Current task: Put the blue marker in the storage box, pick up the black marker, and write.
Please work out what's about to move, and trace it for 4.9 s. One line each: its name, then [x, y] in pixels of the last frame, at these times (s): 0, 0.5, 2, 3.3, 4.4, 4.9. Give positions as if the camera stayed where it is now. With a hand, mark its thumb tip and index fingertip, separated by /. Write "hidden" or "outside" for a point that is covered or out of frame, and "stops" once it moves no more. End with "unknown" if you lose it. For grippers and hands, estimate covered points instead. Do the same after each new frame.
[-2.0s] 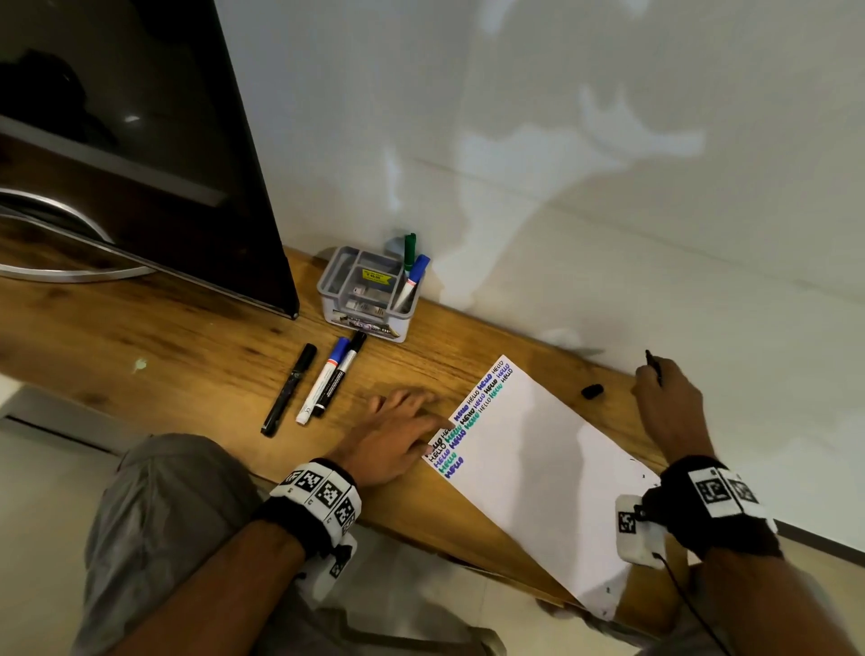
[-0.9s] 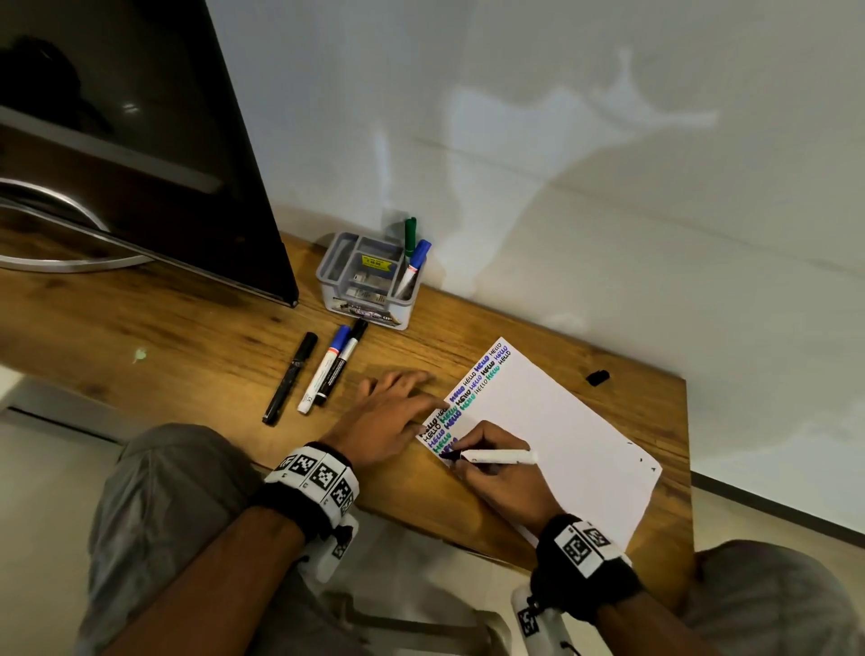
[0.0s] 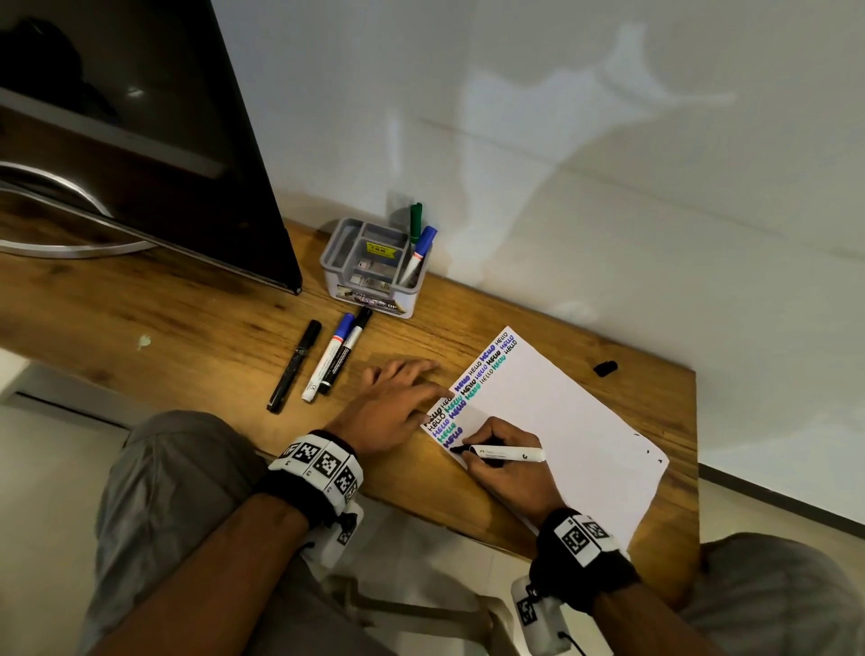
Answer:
white-barrel black marker: [501, 452] [503, 453] [506, 449] [511, 441] [620, 366] [518, 399]
black marker cap: [605, 368] [605, 368] [605, 368] [605, 368] [599, 367] [463, 400]
left hand: [429, 414]/[453, 391] [428, 415]/[454, 391] [429, 416]/[454, 389] [428, 417]/[455, 391] [432, 407]/[450, 382] [455, 410]/[459, 376]
right hand: [461, 454]/[468, 445] [462, 455]/[470, 447] [465, 451]/[475, 440] [476, 442]/[483, 423] [605, 365]/[610, 347] [477, 402]/[493, 367]

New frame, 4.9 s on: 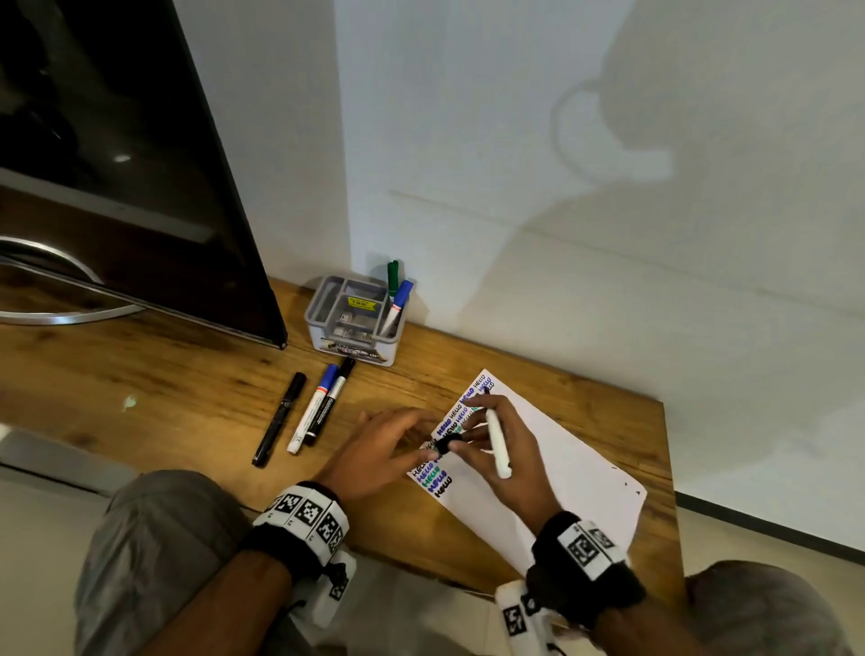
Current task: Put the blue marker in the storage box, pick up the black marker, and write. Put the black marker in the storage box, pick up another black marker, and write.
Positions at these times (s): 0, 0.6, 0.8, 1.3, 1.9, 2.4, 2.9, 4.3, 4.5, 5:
white-barrel black marker: [496, 438] [497, 429] [490, 431] [469, 413] [428, 309] [403, 314] [395, 317] stops
black marker cap: [445, 442] [419, 424] [420, 426] [418, 425] [420, 351] [422, 296] [400, 294] stops
black marker with white band: [330, 402] [330, 402] [330, 402] [330, 402] [330, 402] [330, 402] [328, 385] [429, 427] [442, 431] [469, 415]
black marker cap: [346, 367] [346, 367] [346, 367] [346, 367] [346, 367] [346, 367] [344, 366] [407, 420] [408, 423] [430, 420]
left hand: [437, 453]/[440, 419] [423, 437]/[427, 421] [423, 438]/[427, 421] [419, 433]/[425, 424] [396, 415]/[396, 410] [340, 394]/[327, 374] [339, 400]/[321, 382] [421, 426]/[421, 426] [418, 420]/[419, 418] [419, 418]/[422, 416]
right hand: [457, 443]/[470, 408] [469, 414]/[451, 409] [457, 425]/[458, 420] [442, 415]/[444, 415] [443, 314]/[439, 336] [398, 305]/[406, 300] [433, 391]/[431, 398] [424, 432]/[417, 430] [426, 434]/[431, 429] [432, 419]/[440, 419]

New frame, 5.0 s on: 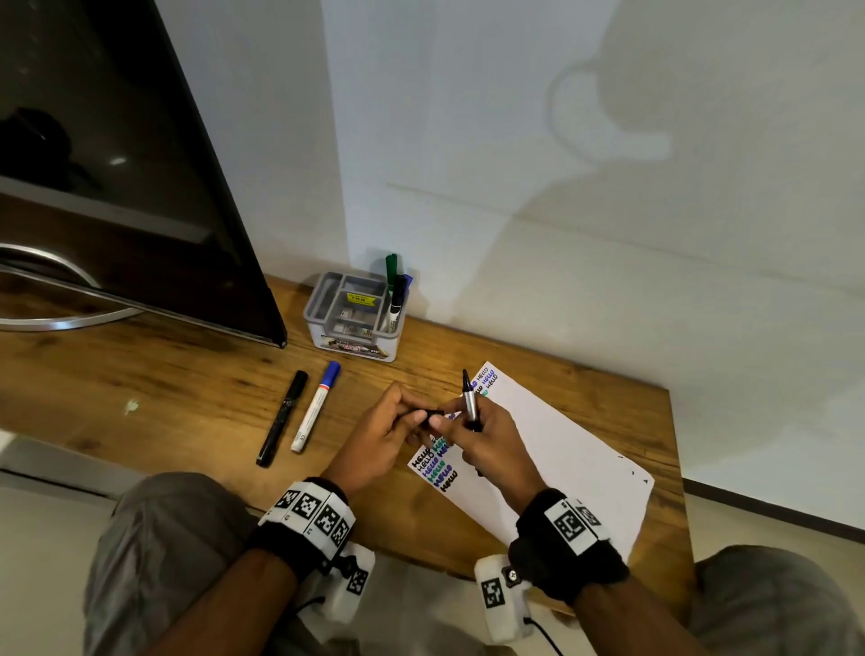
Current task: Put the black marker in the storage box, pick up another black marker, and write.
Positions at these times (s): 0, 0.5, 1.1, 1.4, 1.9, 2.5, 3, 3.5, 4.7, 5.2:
black marker with white band: [472, 410] [569, 377] [585, 371] [566, 389] [532, 415] [488, 455] [484, 456] [484, 457] [488, 452] [491, 449]
black marker cap: [432, 415] [551, 385] [568, 394] stops
left hand: [421, 413]/[425, 411] [426, 449]/[437, 430] [423, 451]/[437, 428] [425, 451]/[443, 423] [419, 455]/[442, 423] stops
right hand: [435, 414]/[443, 413] [551, 390]/[560, 387] [577, 384]/[586, 371] [567, 374]/[554, 356] [515, 401]/[494, 408] [452, 464]/[456, 456] [449, 466]/[454, 458] [449, 468]/[453, 459] [456, 459]/[460, 454] [459, 457]/[464, 452]

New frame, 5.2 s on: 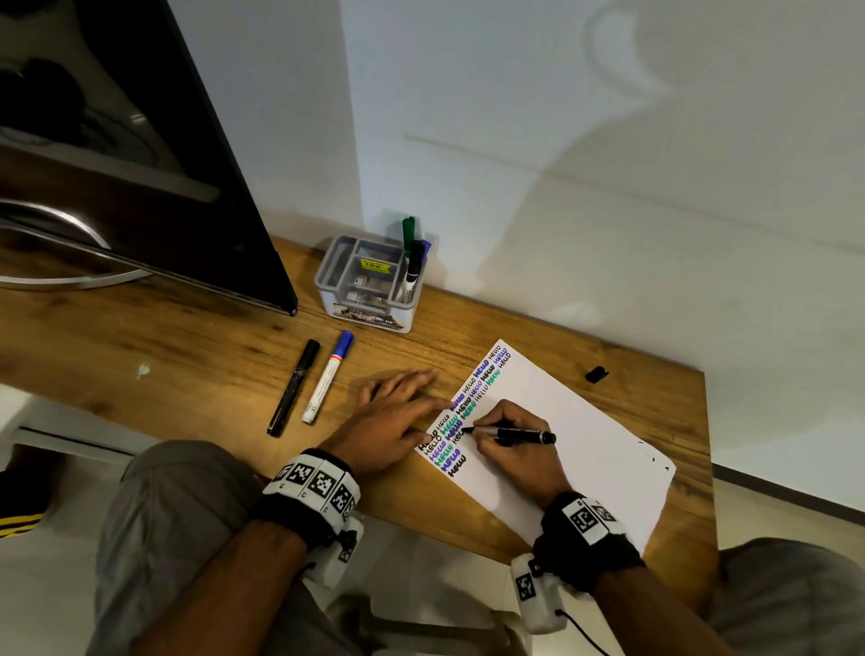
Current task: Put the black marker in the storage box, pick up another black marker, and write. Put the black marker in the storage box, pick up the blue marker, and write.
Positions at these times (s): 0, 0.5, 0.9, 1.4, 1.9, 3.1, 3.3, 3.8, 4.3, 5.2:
black marker with white band: [511, 433] [511, 433] [511, 431] [638, 374] [589, 375] [489, 382] [481, 371] [462, 328] [377, 248] [344, 254]
black marker cap: [596, 375] [596, 375] [596, 375] [596, 375] [554, 372] [430, 389] [428, 385] [418, 363] [350, 241] [348, 232]
left hand: [430, 437]/[455, 401] [429, 436]/[455, 399] [430, 436]/[455, 398] [432, 435]/[456, 399] [437, 420]/[449, 385] [440, 397]/[433, 384] [435, 391]/[428, 384] [428, 375]/[421, 364] [408, 388]/[408, 376] [400, 389]/[401, 367]
right hand: [475, 436]/[480, 430] [476, 433]/[481, 428] [474, 431]/[479, 426] [608, 365]/[617, 341] [564, 372]/[567, 350] [457, 386]/[463, 383] [452, 377]/[456, 379] [439, 335]/[438, 345] [376, 243]/[383, 256] [359, 226]/[355, 195]

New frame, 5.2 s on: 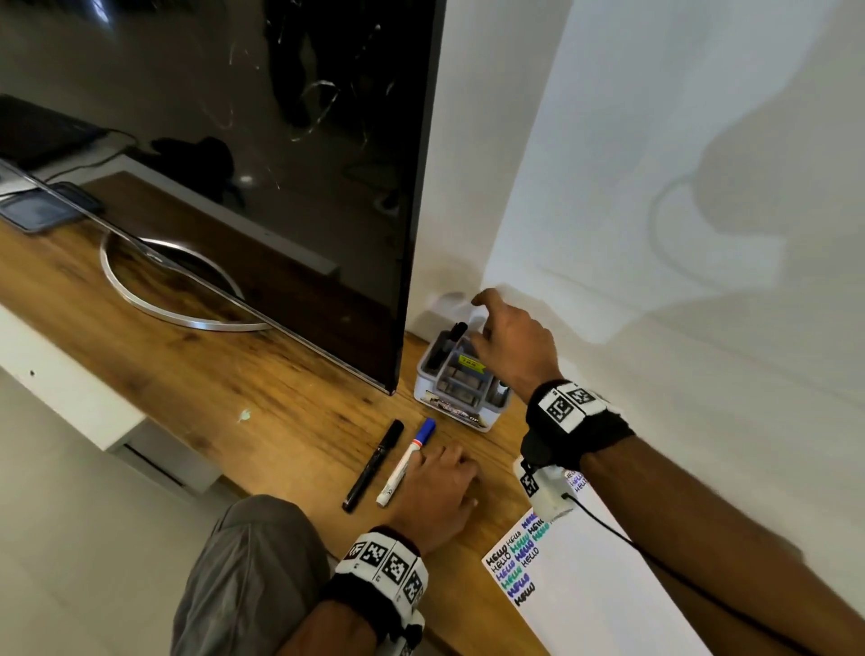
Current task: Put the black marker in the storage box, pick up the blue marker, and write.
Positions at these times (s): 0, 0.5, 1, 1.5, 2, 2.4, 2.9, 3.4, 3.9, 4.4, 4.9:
white-barrel blue marker: [404, 463] [451, 489] [504, 518] [549, 515] [537, 520] [537, 513] [581, 493] [674, 489] [732, 470] [658, 516] [585, 572]
blue marker cap: [424, 431] [424, 431] [527, 483] [543, 484] [527, 508] [522, 498] [529, 498] [652, 503] [682, 520] stops
left hand: [478, 492]/[480, 468] [427, 455]/[426, 423] [515, 518]/[522, 455] [525, 488]/[535, 471] [520, 504]/[523, 505] [517, 499]/[518, 498] [521, 503]/[524, 490] [514, 539]/[528, 514] [508, 547]/[532, 517] stops
right hand: [474, 330]/[476, 303] [538, 529]/[531, 525] [542, 501]/[534, 491] [552, 490]/[536, 491] [525, 519]/[523, 511] [526, 509]/[522, 505] [562, 487]/[557, 497] [646, 505]/[662, 508] [738, 482]/[725, 503] [643, 542]/[631, 482] [560, 566]/[556, 555]

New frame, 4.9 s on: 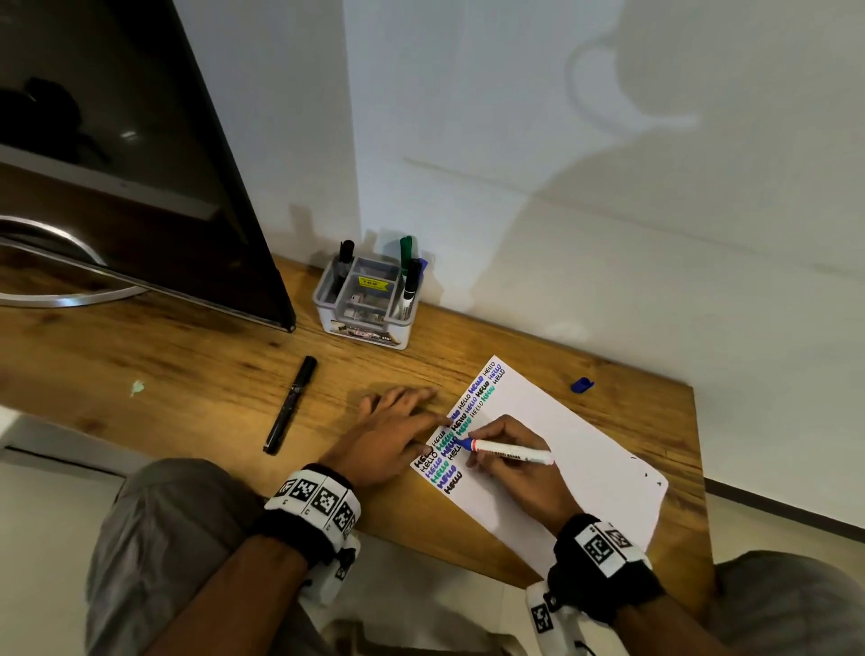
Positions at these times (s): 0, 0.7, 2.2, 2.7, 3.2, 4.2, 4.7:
white-barrel blue marker: [506, 450] [505, 462] [509, 458] [513, 458] [515, 453] [627, 382] [568, 388]
blue marker cap: [581, 385] [581, 385] [581, 385] [581, 385] [581, 385] [581, 385] [523, 389]
left hand: [429, 446]/[453, 417] [428, 450]/[452, 419] [429, 448]/[452, 418] [428, 448]/[452, 418] [428, 447]/[452, 417] [430, 446]/[453, 418] [436, 433]/[447, 398]
right hand: [479, 451]/[475, 442] [466, 467]/[474, 457] [473, 460]/[480, 450] [476, 459]/[484, 447] [482, 453]/[488, 442] [592, 380]/[609, 354] [537, 388]/[542, 369]

